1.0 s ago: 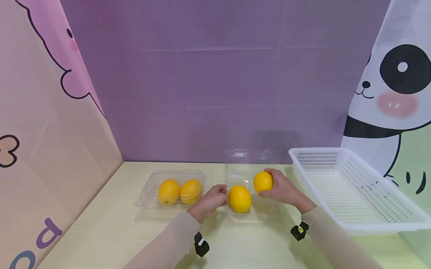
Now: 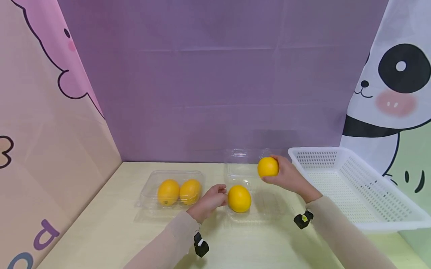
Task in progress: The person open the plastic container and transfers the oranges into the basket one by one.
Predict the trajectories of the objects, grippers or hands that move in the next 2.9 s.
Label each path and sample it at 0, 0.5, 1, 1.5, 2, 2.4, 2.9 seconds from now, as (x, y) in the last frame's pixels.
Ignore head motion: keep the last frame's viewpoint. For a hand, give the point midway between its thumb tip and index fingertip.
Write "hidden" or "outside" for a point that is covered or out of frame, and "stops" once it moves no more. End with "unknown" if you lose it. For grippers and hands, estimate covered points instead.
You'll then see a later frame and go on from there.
yellow-orange citrus fruit: (268, 168) (274, 161) (282, 158) (289, 158) (301, 159) (307, 161) (311, 162)
right hand: (260, 166) (265, 160) (273, 157) (279, 156) (289, 155) (296, 156) (300, 158)

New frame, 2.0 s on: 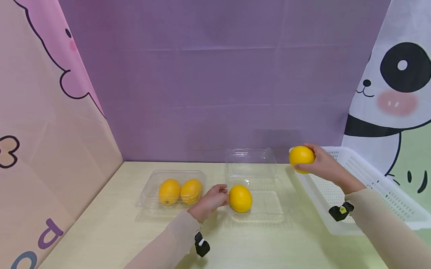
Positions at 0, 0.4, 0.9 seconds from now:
yellow-orange citrus fruit: (302, 158) (309, 160) (312, 162)
right hand: (290, 155) (297, 156) (301, 157)

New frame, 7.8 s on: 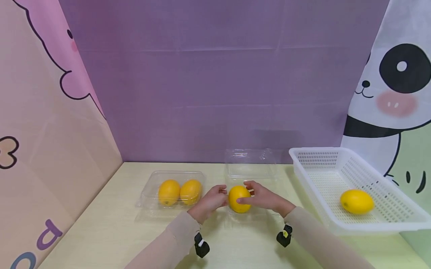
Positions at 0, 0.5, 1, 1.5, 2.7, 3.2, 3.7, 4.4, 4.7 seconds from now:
yellow-orange citrus fruit: (240, 199) (239, 199) (239, 198) (239, 198) (247, 189) (254, 183) (261, 176) (271, 170) (277, 166)
open clear plastic clamshell container: (254, 183) (254, 183) (254, 183) (255, 182) (256, 202) (255, 200) (255, 195) stops
right hand: (234, 190) (232, 192) (231, 193) (231, 192) (239, 184) (246, 178) (253, 171) (262, 165) (267, 161)

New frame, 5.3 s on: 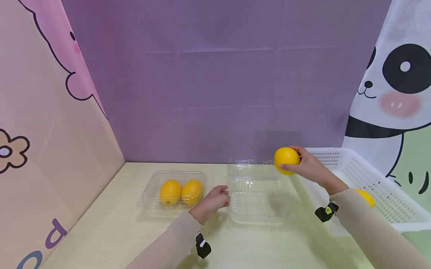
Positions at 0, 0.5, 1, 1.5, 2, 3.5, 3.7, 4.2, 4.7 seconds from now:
yellow-orange citrus fruit: (287, 161) (294, 158) (302, 157) (310, 157) (316, 160) (337, 182) stops
right hand: (277, 156) (284, 153) (292, 152) (301, 152) (305, 154) (307, 158) (304, 157) (295, 154) (287, 154)

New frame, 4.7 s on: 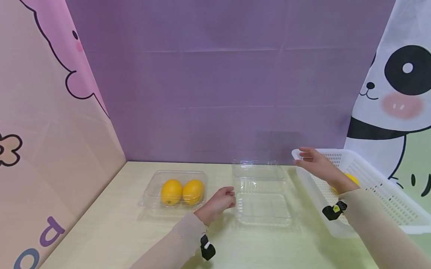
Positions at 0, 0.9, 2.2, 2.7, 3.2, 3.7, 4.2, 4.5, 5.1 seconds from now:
left hand: (228, 192) (235, 194) (228, 183) (219, 177) (212, 172) (201, 171) (191, 170) (184, 171) (170, 172)
right hand: (289, 155) (275, 159) (256, 164) (248, 164) (238, 166) (225, 172) (217, 175) (213, 177) (204, 181)

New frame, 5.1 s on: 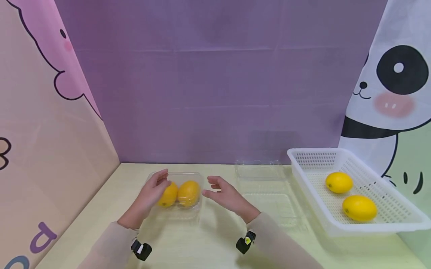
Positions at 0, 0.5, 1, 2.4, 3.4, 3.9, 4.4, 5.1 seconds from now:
closed clear plastic container with two oranges: (173, 192) (173, 192) (173, 192) (174, 193) (183, 195) (189, 197) stops
right hand: (200, 183) (196, 185) (193, 189) (191, 191) (200, 194) (206, 195) (209, 196) (208, 203)

